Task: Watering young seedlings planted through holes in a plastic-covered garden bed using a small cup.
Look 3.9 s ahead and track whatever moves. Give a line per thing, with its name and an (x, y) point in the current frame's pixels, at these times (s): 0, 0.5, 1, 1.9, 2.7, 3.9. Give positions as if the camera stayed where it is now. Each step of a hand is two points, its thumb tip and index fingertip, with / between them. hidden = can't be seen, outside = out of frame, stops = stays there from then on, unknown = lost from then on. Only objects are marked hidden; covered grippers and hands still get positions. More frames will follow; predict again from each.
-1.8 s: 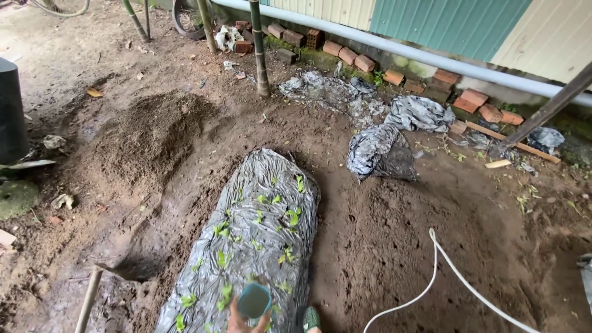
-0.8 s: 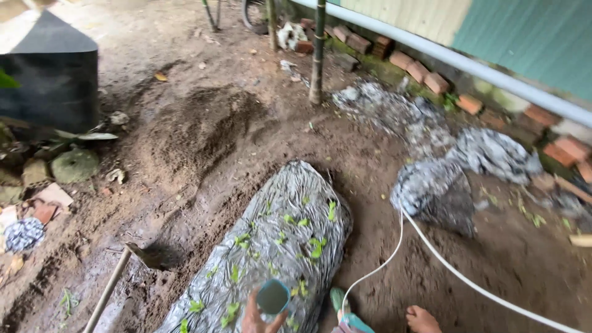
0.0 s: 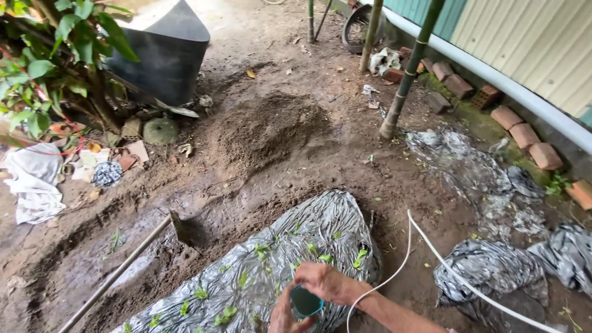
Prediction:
small teal plastic cup: (305, 302) (291, 292) (284, 289) (275, 295) (280, 296) (270, 299)
left hand: (317, 315)/(295, 279) (301, 309)/(283, 275) (297, 308)/(281, 273) (289, 311)/(267, 284) (296, 313)/(268, 283) (284, 311)/(260, 289)
right hand: (302, 282)/(300, 286) (290, 302)/(294, 308) (294, 303)/(291, 301) (333, 209)/(323, 203) (270, 305)/(276, 313) (320, 170)/(320, 166)

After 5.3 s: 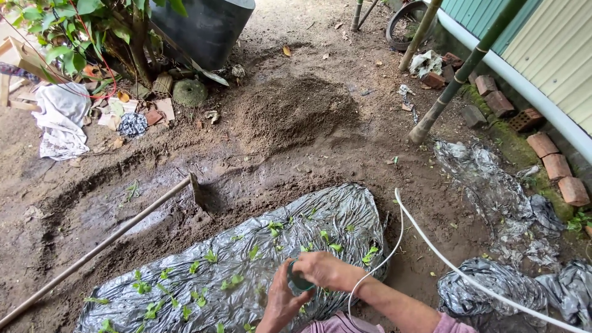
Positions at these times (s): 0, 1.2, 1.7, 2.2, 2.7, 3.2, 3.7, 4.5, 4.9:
small teal plastic cup: (299, 277) (294, 278) (294, 276) (299, 277) (297, 282) (294, 282) (298, 283) (289, 282) (283, 283)
left hand: (315, 289)/(295, 261) (308, 293)/(283, 265) (310, 293)/(288, 264) (312, 295)/(288, 264) (310, 299)/(284, 268) (307, 299)/(282, 269) (309, 300)/(292, 270) (302, 298)/(278, 269) (297, 299)/(272, 270)
right hand: (302, 275)/(302, 277) (298, 260)/(298, 263) (292, 281)/(295, 289) (302, 271)/(310, 274) (379, 192)/(375, 193) (365, 219)/(360, 206) (307, 291)/(299, 292) (331, 219)/(326, 215) (377, 193)/(376, 186)

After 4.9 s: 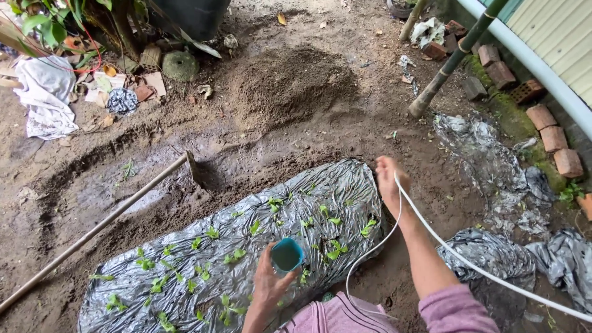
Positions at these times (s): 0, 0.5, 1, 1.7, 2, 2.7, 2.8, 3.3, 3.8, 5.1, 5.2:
small teal plastic cup: (287, 255) (296, 258) (303, 258) (296, 259) (292, 259) (290, 263) (291, 263) (290, 266) (292, 263) (336, 263) (335, 263)
left hand: (301, 270)/(275, 243) (307, 274)/(287, 247) (310, 277)/(296, 246) (307, 275)/(286, 246) (303, 276)/(285, 248) (301, 279)/(282, 249) (301, 280)/(284, 251) (301, 280)/(279, 253) (307, 274)/(280, 252) (349, 276)/(322, 254) (349, 276)/(322, 255)
right hand: (380, 165)/(379, 159) (311, 250)/(301, 247) (299, 262)/(303, 269) (364, 203)/(361, 206) (353, 216)/(350, 213) (289, 273)/(287, 277) (300, 279)/(299, 285) (319, 211)/(316, 215) (374, 139)/(370, 138) (341, 270)/(339, 272) (341, 271)/(339, 271)

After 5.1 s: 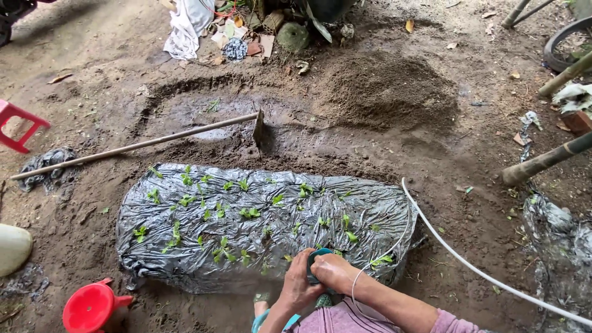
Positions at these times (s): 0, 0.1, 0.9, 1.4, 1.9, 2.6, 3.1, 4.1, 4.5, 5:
small teal plastic cup: (319, 264) (319, 263) (295, 263) (296, 265) (304, 262) (292, 263) (291, 259) (287, 257) (282, 257) (268, 253)
left hand: (324, 282)/(312, 249) (324, 282)/(311, 250) (305, 277)/(287, 250) (308, 276)/(287, 249) (310, 279)/(296, 250) (301, 276)/(280, 249) (301, 271)/(283, 247) (297, 269)/(277, 244) (292, 269)/(271, 245) (279, 263)/(258, 241)
right hand: (324, 276)/(321, 276) (323, 276)/(320, 275) (331, 221)/(325, 213) (302, 270)/(297, 264) (309, 275)/(306, 274) (331, 194)/(340, 211) (304, 231)/(296, 221) (290, 202)/(287, 203) (312, 173)/(307, 167) (258, 239)/(247, 220)

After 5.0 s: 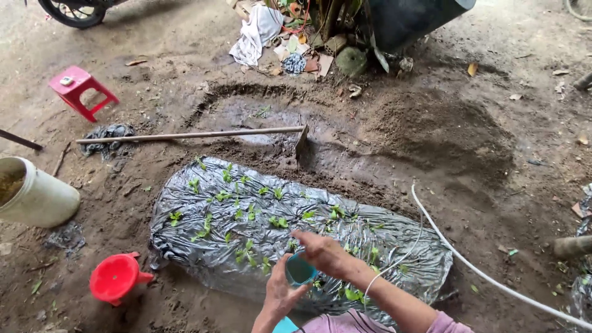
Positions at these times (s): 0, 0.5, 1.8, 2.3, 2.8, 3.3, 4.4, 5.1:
small teal plastic cup: (301, 269) (280, 258) (254, 241) (253, 235) (265, 230) (272, 230) (285, 221) (287, 222)
left hand: (310, 283)/(292, 255) (294, 266)/(272, 240) (263, 252)/(245, 230) (263, 247)/(245, 223) (272, 242)/(262, 217) (268, 238)/(271, 231) (265, 196)/(270, 192) (270, 233)/(278, 194)
right hand: (298, 254)/(291, 233) (274, 255)/(278, 262) (279, 166)/(276, 163) (265, 232)/(265, 236) (273, 225)/(274, 222) (274, 222)/(272, 220) (296, 217)/(296, 215) (297, 216)/(301, 215)

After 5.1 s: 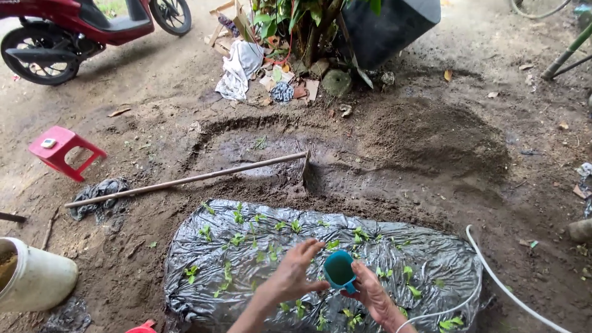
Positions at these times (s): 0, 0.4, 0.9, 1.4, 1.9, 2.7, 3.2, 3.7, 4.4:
small teal plastic cup: (339, 271) (336, 279) (336, 271) (355, 277) (381, 284) (442, 304) (438, 298) (417, 304) (423, 299)
left hand: (328, 289)/(324, 242) (347, 304)/(338, 255) (338, 291)/(334, 246) (365, 305)/(361, 254) (380, 297)/(375, 296) (429, 275)/(435, 274) (360, 268)/(366, 265) (421, 322)/(416, 318) (381, 231)/(383, 228)
right hand: (353, 265)/(348, 258) (349, 269)/(338, 267) (349, 285)/(345, 284) (365, 289)/(355, 293) (392, 300)/(381, 304) (463, 326)/(447, 331) (458, 316)/(443, 320) (433, 322)/(421, 329) (444, 317)/(430, 325)

